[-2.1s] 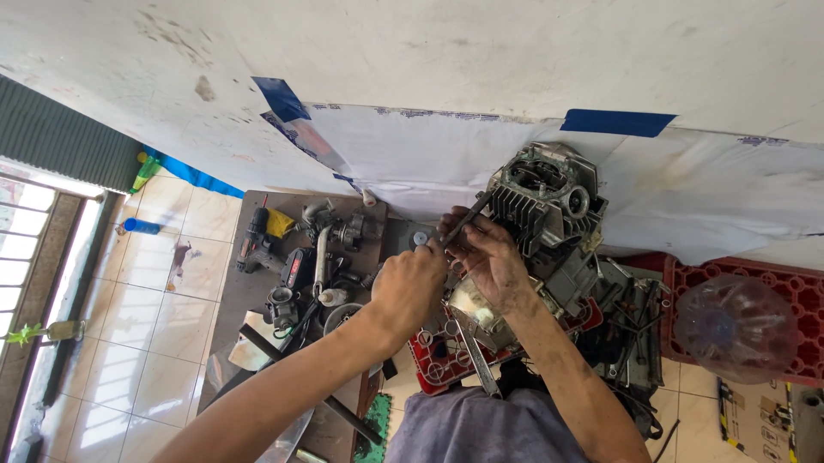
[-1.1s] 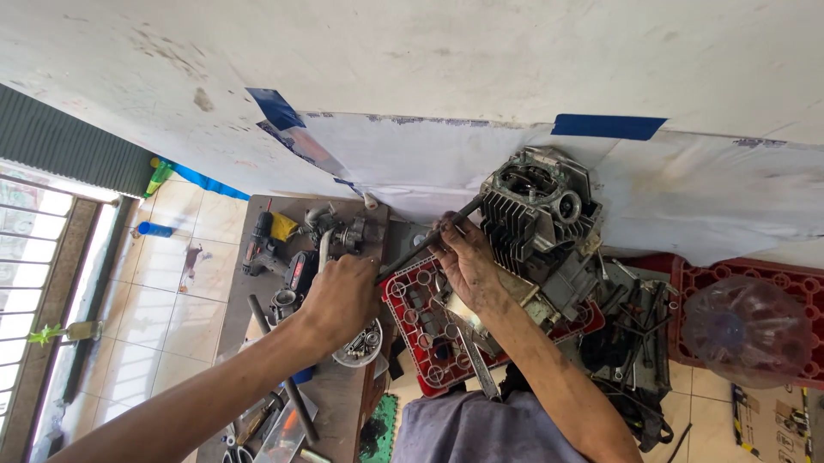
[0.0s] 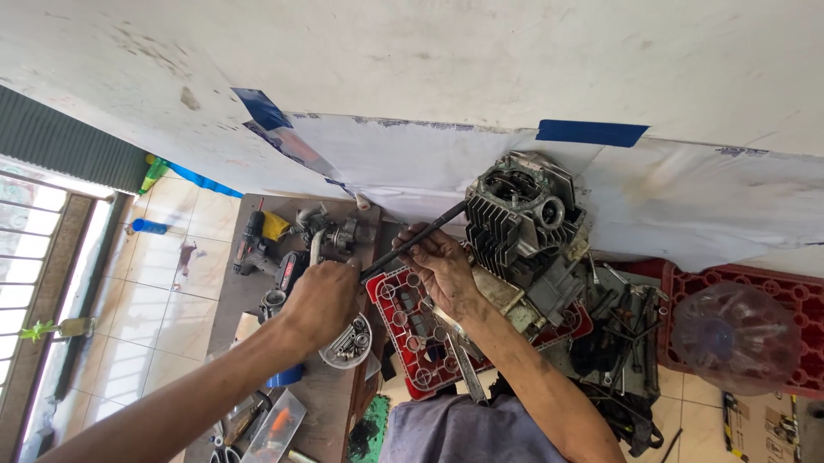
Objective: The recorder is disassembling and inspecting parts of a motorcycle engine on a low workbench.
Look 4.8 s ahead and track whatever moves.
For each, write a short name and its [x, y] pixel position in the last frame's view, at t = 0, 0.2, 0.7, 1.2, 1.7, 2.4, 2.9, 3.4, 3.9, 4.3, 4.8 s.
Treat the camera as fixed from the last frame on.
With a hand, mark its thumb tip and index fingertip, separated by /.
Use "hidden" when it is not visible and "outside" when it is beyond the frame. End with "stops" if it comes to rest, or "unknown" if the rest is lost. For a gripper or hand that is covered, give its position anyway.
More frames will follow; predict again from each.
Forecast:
black T-handle socket wrench: [367, 273] [372, 266] [374, 273] [368, 278] [368, 272] [370, 269] [373, 267] [376, 265] [382, 267] [386, 270] [381, 277]
left hand: [352, 301]/[346, 286] [349, 312]/[353, 293] [360, 302]/[354, 273] [358, 305]/[349, 271] [355, 299]/[350, 281] [362, 302]/[353, 274] [360, 303]/[354, 275] [358, 305]/[356, 265] [371, 302]/[367, 261] [372, 305]/[372, 267] [370, 319]/[366, 281]
right hand: [413, 251]/[411, 234] [414, 247]/[415, 230] [413, 247]/[412, 235] [415, 245]/[417, 240] [412, 247]/[410, 234] [415, 248]/[415, 236] [416, 242]/[418, 234] [414, 246]/[412, 227] [426, 234]/[428, 226] [465, 217]/[455, 199] [461, 221]/[450, 209]

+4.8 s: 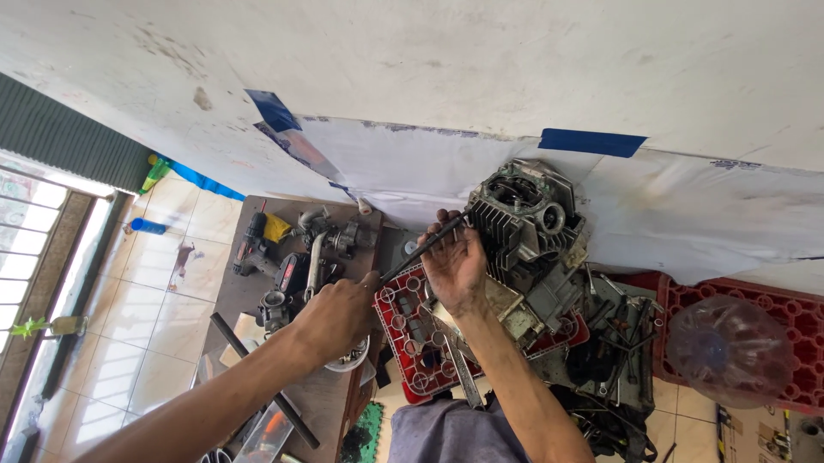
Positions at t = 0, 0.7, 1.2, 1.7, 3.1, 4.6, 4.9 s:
black T-handle socket wrench: [382, 279] [334, 426] [312, 442] [380, 356] [688, 444] [585, 347] hidden
left hand: [371, 321]/[367, 283] [338, 446]/[334, 435] [315, 458]/[312, 448] [372, 374]/[376, 351] outside/[675, 444] [621, 334]/[616, 329] [624, 373]/[627, 371]
right hand: [463, 226]/[453, 214] [346, 330]/[341, 331] [349, 355]/[342, 356] [429, 308]/[418, 299] [580, 446]/[583, 421] [574, 348]/[576, 337] [627, 374]/[635, 361]

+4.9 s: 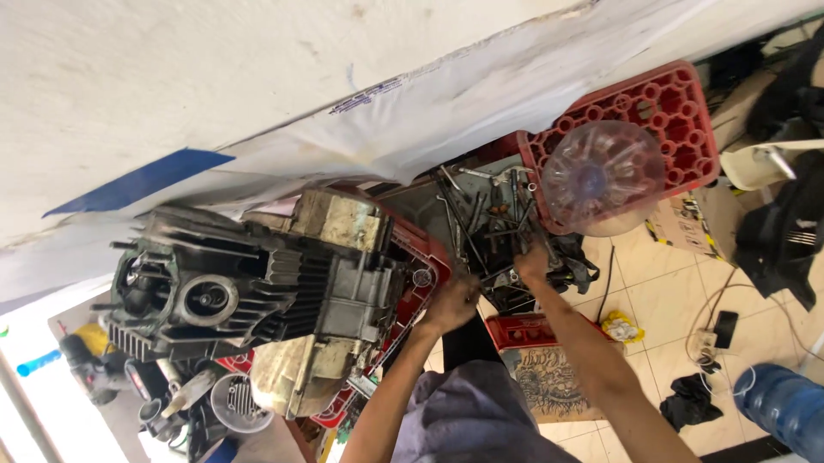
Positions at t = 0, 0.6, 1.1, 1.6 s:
ratchet wrench with extension: [519, 219] [522, 248] [433, 436] outside
left hand: [475, 295]/[479, 288] [489, 301]/[485, 291] [427, 377]/[410, 359] outside
right hand: [517, 250]/[520, 233] [532, 242]/[533, 235] [489, 323]/[500, 304] [325, 461]/[326, 433]

